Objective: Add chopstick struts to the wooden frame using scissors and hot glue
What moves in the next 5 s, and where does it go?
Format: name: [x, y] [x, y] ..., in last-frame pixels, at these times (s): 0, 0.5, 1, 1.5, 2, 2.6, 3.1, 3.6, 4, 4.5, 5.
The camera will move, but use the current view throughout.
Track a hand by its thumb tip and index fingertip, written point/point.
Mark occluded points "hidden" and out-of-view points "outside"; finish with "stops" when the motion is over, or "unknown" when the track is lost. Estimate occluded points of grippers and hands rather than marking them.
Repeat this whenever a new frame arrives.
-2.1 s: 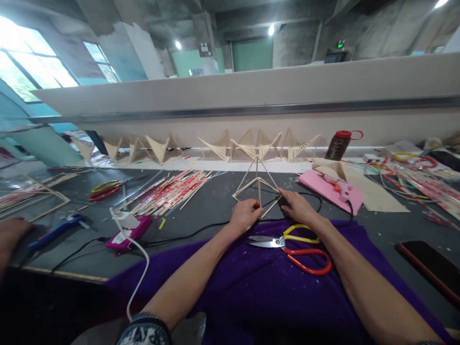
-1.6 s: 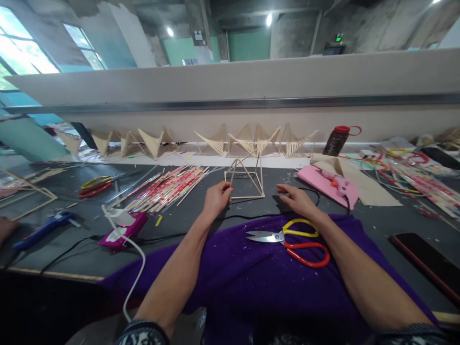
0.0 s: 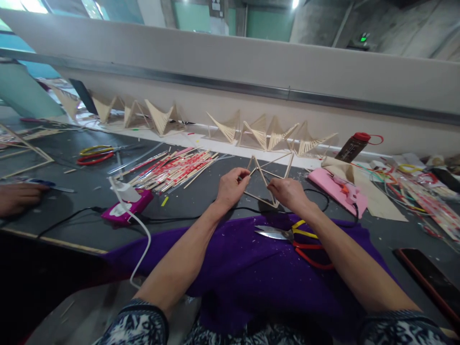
left hand: [248, 178]/[249, 175] [245, 175]/[246, 173] [242, 174]/[243, 172] [245, 181]/[245, 171] [266, 193]/[263, 186] [270, 193]/[270, 191] [268, 192]/[270, 189] [266, 193]/[268, 191] [267, 194]/[268, 192] [266, 196]/[269, 194] [262, 196]/[263, 196]
right hand: [270, 187]/[270, 189] [427, 131]/[408, 132] unknown

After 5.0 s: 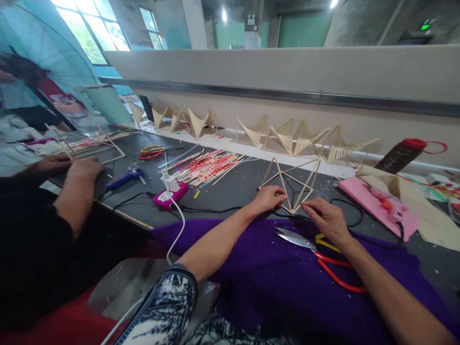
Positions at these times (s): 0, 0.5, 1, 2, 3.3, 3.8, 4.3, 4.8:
bunch of chopsticks, one pair in a red wrapper: hidden hidden hidden hidden [221, 167] [251, 145] [285, 215] [225, 222]
long translucent glue stick: hidden hidden [249, 166] [242, 188] stops
left hand: [285, 198]/[285, 199] [229, 173]/[227, 171] [231, 178]/[230, 177] [231, 178]/[227, 177] [227, 172]/[226, 170] [257, 165]/[257, 162] [294, 234]/[296, 234] [226, 237]/[226, 237]
right hand: [306, 208]/[300, 208] [307, 209]/[303, 210] [306, 211]/[302, 212] [305, 212]/[301, 213] [304, 214]/[302, 214] [312, 210]/[309, 213] [307, 260]/[300, 237] [381, 292]/[377, 264]

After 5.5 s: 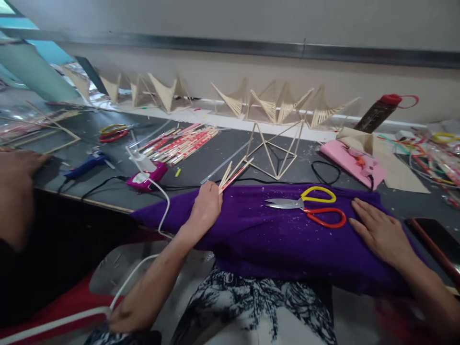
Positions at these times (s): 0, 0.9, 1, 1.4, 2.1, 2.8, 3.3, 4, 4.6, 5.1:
bunch of chopsticks, one pair in a red wrapper: [226, 180] [235, 166] [236, 166] [242, 153] [228, 152] [205, 170] [289, 215] stops
left hand: [222, 193]/[221, 194] [226, 181]/[222, 181] [226, 179]/[222, 178] [231, 167]/[226, 164] [221, 168]/[215, 167] [192, 184]/[187, 185] [275, 210]/[275, 210] [268, 154]/[264, 151] [286, 148]/[285, 148] [231, 157]/[229, 154]
right hand: [353, 223]/[351, 204] [350, 211]/[350, 197] [350, 211]/[349, 197] [350, 202]/[348, 190] [337, 242]/[331, 225] [337, 226]/[329, 217] [337, 177]/[329, 175] [330, 169]/[323, 172] [323, 171]/[317, 174] [324, 172]/[318, 175]

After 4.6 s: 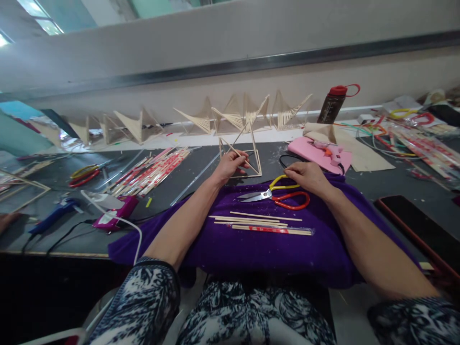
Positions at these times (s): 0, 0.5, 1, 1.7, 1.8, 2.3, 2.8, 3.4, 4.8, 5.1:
bunch of chopsticks, one pair in a red wrapper: [259, 223] [259, 223] [259, 223] [259, 223] [259, 223] [259, 223] [263, 216] [260, 220] [258, 196] [255, 198]
left hand: [248, 157]/[248, 157] [200, 176]/[199, 174] [189, 174]/[189, 174] [220, 174]/[221, 174] [218, 174]/[220, 174] [213, 173]/[208, 172] [256, 217]/[260, 215] [255, 218]/[253, 218] [251, 201]/[251, 202] [250, 205]/[247, 207]
right hand: [287, 172]/[284, 175] [288, 173]/[285, 176] [289, 174]/[286, 176] [290, 172]/[287, 175] [289, 173]/[286, 176] [282, 188]/[277, 185] [281, 187]/[278, 184] [282, 188]/[278, 185] [285, 171]/[276, 176] [279, 190]/[274, 187]

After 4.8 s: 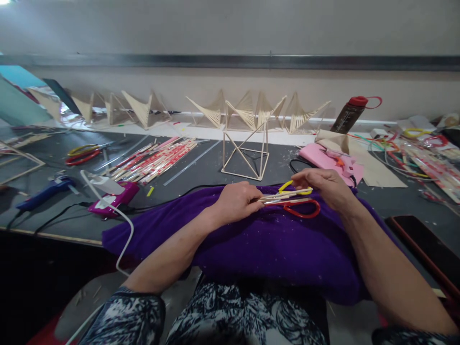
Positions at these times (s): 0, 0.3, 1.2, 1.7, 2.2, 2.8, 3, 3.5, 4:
bunch of chopsticks, one pair in a red wrapper: [272, 199] [267, 200] [271, 222] [276, 232] [258, 223] stops
single bare wooden chopstick: hidden [276, 193] [300, 182] [292, 175] [283, 166] [260, 167] [260, 167] [260, 164] [241, 146]
left hand: [262, 203]/[261, 204] [260, 207]/[256, 208] [262, 228]/[261, 221] [259, 228]/[263, 228] [276, 182]/[280, 170] [247, 159]/[250, 158] [245, 157]/[249, 157] [254, 153]/[257, 153] [241, 139]/[243, 139]
right hand: [303, 176]/[291, 180] [295, 195]/[288, 191] [328, 163]/[324, 169] unknown

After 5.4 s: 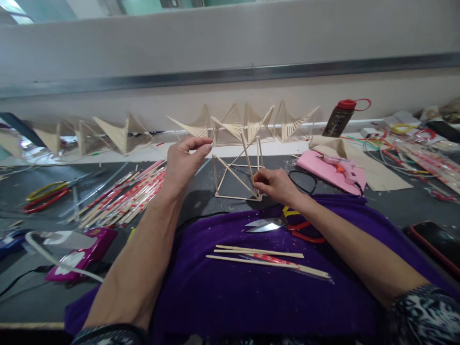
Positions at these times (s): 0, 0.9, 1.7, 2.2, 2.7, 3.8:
left hand: [211, 148]/[212, 143] [220, 161]/[221, 152] stops

